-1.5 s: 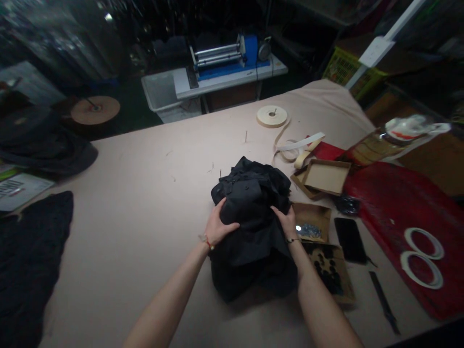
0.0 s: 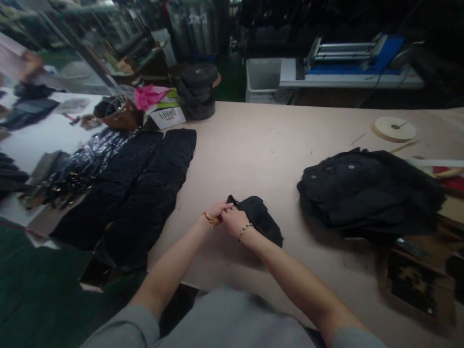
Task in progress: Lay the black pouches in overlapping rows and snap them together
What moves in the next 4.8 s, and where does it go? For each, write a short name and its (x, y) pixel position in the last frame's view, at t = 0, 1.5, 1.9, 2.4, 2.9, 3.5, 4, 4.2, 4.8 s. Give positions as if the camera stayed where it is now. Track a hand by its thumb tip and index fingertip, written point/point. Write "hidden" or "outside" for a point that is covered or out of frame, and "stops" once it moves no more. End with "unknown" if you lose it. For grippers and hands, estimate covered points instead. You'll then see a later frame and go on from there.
black pouch: (257, 220) (211, 193) (219, 146) (212, 145) stops
black pouch: hidden hidden hidden hidden (297, 221) (246, 227) (239, 223) (237, 226) (234, 227)
black pouch: hidden hidden hidden hidden hidden (350, 187) (339, 241) (348, 291) (282, 271)
left hand: (234, 203)/(236, 205) (219, 191)/(219, 179) (223, 144)/(222, 137) (216, 227)/(218, 220) (297, 238)/(285, 223) (241, 236)/(233, 225) (240, 236)/(238, 224) (240, 230)/(246, 226) (237, 237)/(240, 236)
right hand: (226, 220)/(221, 216) (252, 200)/(259, 195) (255, 202)/(262, 196) unknown

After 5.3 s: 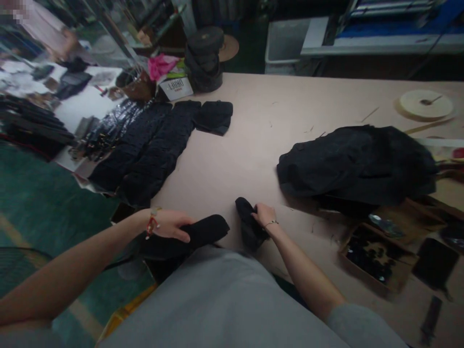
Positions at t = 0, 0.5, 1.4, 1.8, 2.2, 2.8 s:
black pouch: (190, 235) (201, 199) (211, 164) (211, 164) (211, 164) (211, 144)
black pouch: (250, 225) (238, 227) (193, 178) (198, 180) (199, 181) (198, 158)
right hand: (253, 214)/(256, 210) (248, 211)/(247, 211) (204, 173)/(208, 173) (213, 174)/(218, 172) (218, 173)/(226, 166) (218, 149)/(219, 151)

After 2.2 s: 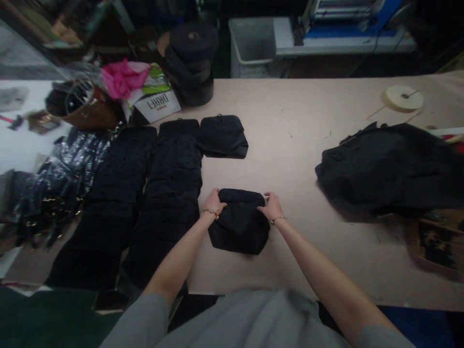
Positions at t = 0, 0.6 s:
black pouch: (241, 196) (239, 175)
black pouch: (240, 225) (235, 199)
left hand: (225, 204)/(219, 191) (219, 181)/(219, 178)
right hand: (259, 208)/(264, 196) (257, 182)/(256, 182)

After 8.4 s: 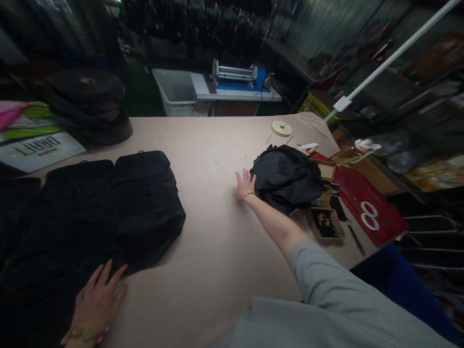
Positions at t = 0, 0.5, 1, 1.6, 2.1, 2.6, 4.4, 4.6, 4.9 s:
small stack of black pouches: hidden (281, 191) (280, 251) (272, 259) (273, 254) (271, 257) (270, 241) stops
black pouch: hidden hidden hidden hidden hidden hidden (285, 278) (296, 279) (305, 286)
left hand: (123, 285)/(128, 268) (237, 274)/(232, 261) (265, 241)/(250, 232) (260, 235)/(250, 223) (255, 236)/(248, 225) (254, 239)/(248, 229) (260, 248)/(250, 240) (270, 256)/(261, 247) (281, 290)/(267, 275)
right hand: (235, 189)/(237, 174) (276, 182)/(270, 175) (288, 212)/(278, 217) (276, 227)/(273, 218) (283, 233)/(282, 229) (283, 236)/(283, 232) (296, 243)/(293, 241) (303, 244)/(298, 242) (317, 262)/(311, 259)

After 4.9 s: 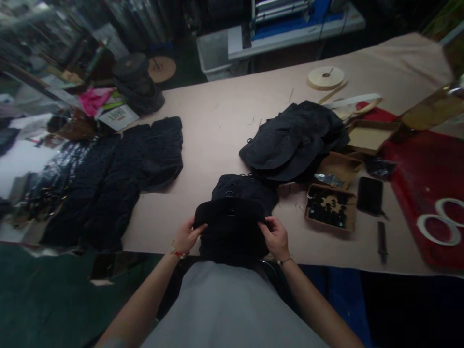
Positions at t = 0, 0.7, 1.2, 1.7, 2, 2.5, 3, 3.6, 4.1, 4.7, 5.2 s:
black pouch: (231, 230) (143, 198) (164, 186) (160, 187) (161, 187) (159, 195) (156, 196) (156, 196) (156, 196) (156, 196) hidden
black pouch: hidden hidden hidden hidden hidden hidden (196, 226) (172, 217) (172, 217) (166, 209) (165, 231)
black pouch: hidden hidden hidden hidden hidden hidden (212, 235) (221, 249) (186, 265) (60, 266) (100, 215)
left hand: (207, 223)/(208, 213) (109, 185)/(111, 182) (150, 167)/(150, 165) (151, 170)/(150, 169) (150, 169)/(149, 167) (157, 188)/(157, 179) (190, 231)/(195, 217) (220, 237)/(218, 218) (189, 233)/(194, 224) (104, 243)/(115, 235) (124, 185)/(132, 181)
right hand: (260, 221)/(261, 220) (155, 166)/(160, 166) (176, 164)/(181, 165) (161, 181)/(166, 176) (163, 180)/(169, 181) (169, 196)/(177, 193) (229, 220)/(233, 215) (236, 216)/(243, 216) (206, 223)/(220, 216) (180, 212)/(181, 218) (184, 221)/(198, 225)

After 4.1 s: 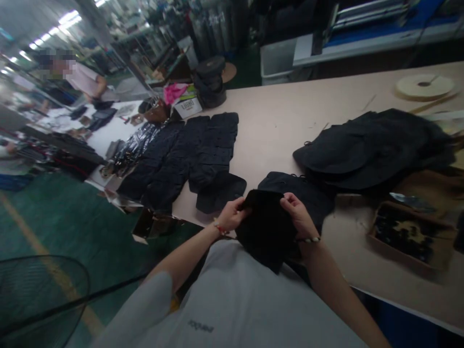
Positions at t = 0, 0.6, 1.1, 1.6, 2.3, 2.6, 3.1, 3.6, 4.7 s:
small stack of black pouches: (304, 196) (304, 196) (304, 196) (304, 196) (304, 196) (304, 196) (304, 196) (304, 196) (286, 214)
black pouch: (220, 192) (220, 188) (222, 204) (200, 219) (166, 190) (178, 195) (209, 189) (204, 192) (201, 199)
black pouch: (265, 227) (162, 199) (177, 175) (192, 172) (136, 140) (136, 140) (136, 140) (136, 140) hidden
left hand: (250, 209)/(253, 203) (179, 196)/(186, 194) (194, 157)/(198, 156) (204, 161)/(206, 155) (165, 187)/(175, 181) (180, 172)/(188, 173) (196, 175)/(197, 178) (192, 179)/(192, 168) (270, 202)/(266, 199)
right hand: (281, 200)/(286, 200) (230, 193)/(229, 199) (243, 199)/(252, 207) (224, 193)/(235, 196) (195, 177)/(197, 178) (192, 186)/(195, 182) (217, 178)/(222, 174) (217, 174)/(221, 168) (303, 205)/(306, 205)

